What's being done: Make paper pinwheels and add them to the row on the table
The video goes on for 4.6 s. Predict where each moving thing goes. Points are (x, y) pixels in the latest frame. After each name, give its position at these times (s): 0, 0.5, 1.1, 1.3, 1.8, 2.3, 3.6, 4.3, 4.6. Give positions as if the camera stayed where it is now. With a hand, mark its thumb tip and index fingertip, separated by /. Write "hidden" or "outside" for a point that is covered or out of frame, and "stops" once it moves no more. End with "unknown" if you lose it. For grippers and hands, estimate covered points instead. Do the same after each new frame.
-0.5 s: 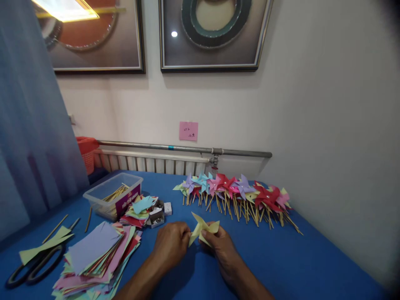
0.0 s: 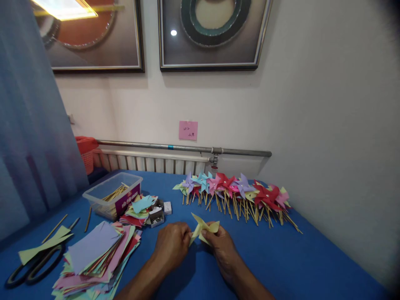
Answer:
pale yellow paper pinwheel on a stick: (203, 228) (203, 227) (205, 227) (205, 227) (205, 227) (202, 225) (192, 206) stops
left hand: (187, 233)/(190, 238) (188, 233)/(190, 240) (190, 237)/(192, 246) (190, 237)/(192, 246) (190, 236)/(193, 246) (190, 236)/(191, 243) (192, 221)/(190, 225) (192, 219)/(190, 224) (194, 222)/(187, 229)
right hand: (201, 228)/(204, 226) (202, 228)/(205, 225) (205, 228)/(206, 223) (204, 229)/(205, 223) (205, 228)/(206, 224) (208, 219)/(208, 220) (190, 240)/(193, 247) (191, 238)/(195, 246) (191, 242)/(194, 249)

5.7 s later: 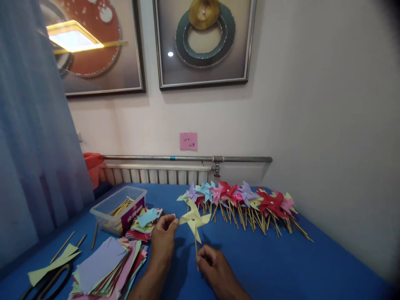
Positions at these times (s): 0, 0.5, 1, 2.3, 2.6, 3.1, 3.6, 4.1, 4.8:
left hand: (179, 216)/(176, 217) (200, 237)/(195, 247) (187, 227)/(186, 234) (196, 235)/(192, 244) (190, 231)/(188, 239) (180, 221)/(180, 224) (203, 250)/(210, 238) (196, 240)/(201, 231) (184, 227)/(189, 219)
right hand: (196, 255)/(199, 265) (194, 252)/(198, 260) (198, 255)/(199, 263) (197, 253)/(201, 262) (197, 254)/(200, 262) (195, 256)/(198, 264) (198, 249)/(197, 256) (199, 245)/(202, 257) (198, 253)/(201, 262)

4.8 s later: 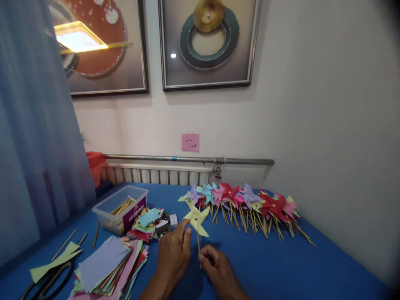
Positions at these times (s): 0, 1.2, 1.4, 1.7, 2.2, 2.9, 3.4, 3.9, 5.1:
left hand: (186, 228)/(190, 220) (194, 236)/(197, 228) (191, 233)/(194, 225) (188, 231)/(191, 222) (200, 245)/(206, 233) (197, 239)/(199, 231) (193, 236)/(195, 226) (203, 248)/(209, 237) (194, 236)/(195, 227)

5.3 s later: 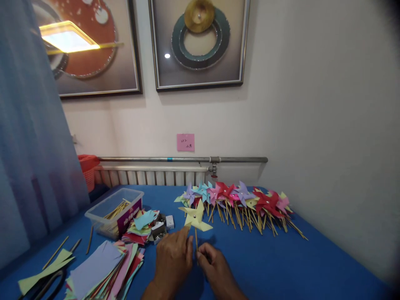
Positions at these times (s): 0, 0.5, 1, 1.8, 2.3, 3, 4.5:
pale yellow paper pinwheel on a stick: (195, 218) (198, 216) (190, 214) (211, 201) (209, 190) (212, 190) (212, 194)
left hand: (188, 236)/(190, 228) (198, 243)/(200, 251) (195, 239)/(193, 246) (198, 254)/(201, 260) (199, 258)/(203, 263) (201, 259)/(203, 264) (190, 245)/(193, 252)
right hand: (197, 252)/(199, 261) (197, 248)/(199, 258) (197, 256)/(197, 260) (213, 231)/(211, 237) (213, 213)/(210, 217) (215, 213)/(213, 217) (199, 225)/(200, 237)

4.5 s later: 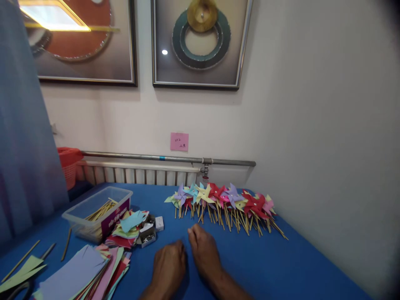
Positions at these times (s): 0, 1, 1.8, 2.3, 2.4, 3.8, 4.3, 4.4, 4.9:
left hand: (180, 247)/(182, 254) (196, 260)/(201, 261) (198, 263)/(202, 267) (200, 265)/(203, 268) (200, 263)/(204, 261) (180, 236)/(184, 223) (181, 238)/(183, 241) (175, 236)/(175, 249) (149, 224)/(145, 231)
right hand: (190, 227)/(190, 239) outside (178, 296)/(164, 283) (174, 294)/(163, 281) (173, 289)/(164, 275) (175, 280)/(182, 233) (183, 255)/(182, 243) (187, 248)/(186, 261) (185, 251)/(193, 270)

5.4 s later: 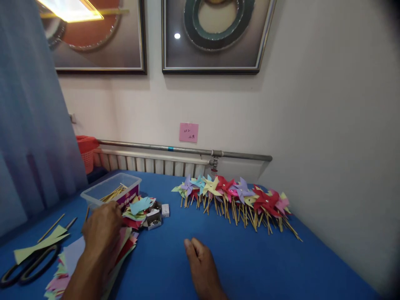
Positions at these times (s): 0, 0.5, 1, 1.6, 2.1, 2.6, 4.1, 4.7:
light blue paper square with slits: (141, 205) (141, 205) (137, 200) (136, 196) (195, 219) hidden (195, 238) (196, 237)
left hand: (120, 205)/(121, 213) (127, 207)/(127, 211) (131, 205)/(132, 209) (128, 200)/(131, 197) (193, 230)/(193, 237) (184, 221)/(184, 219) (187, 225)/(184, 226) (187, 225)/(184, 225)
right hand: (187, 238)/(195, 257) (185, 240)/(196, 256) (184, 241)/(195, 256) (183, 240)/(195, 256) (194, 231)/(190, 227) unknown

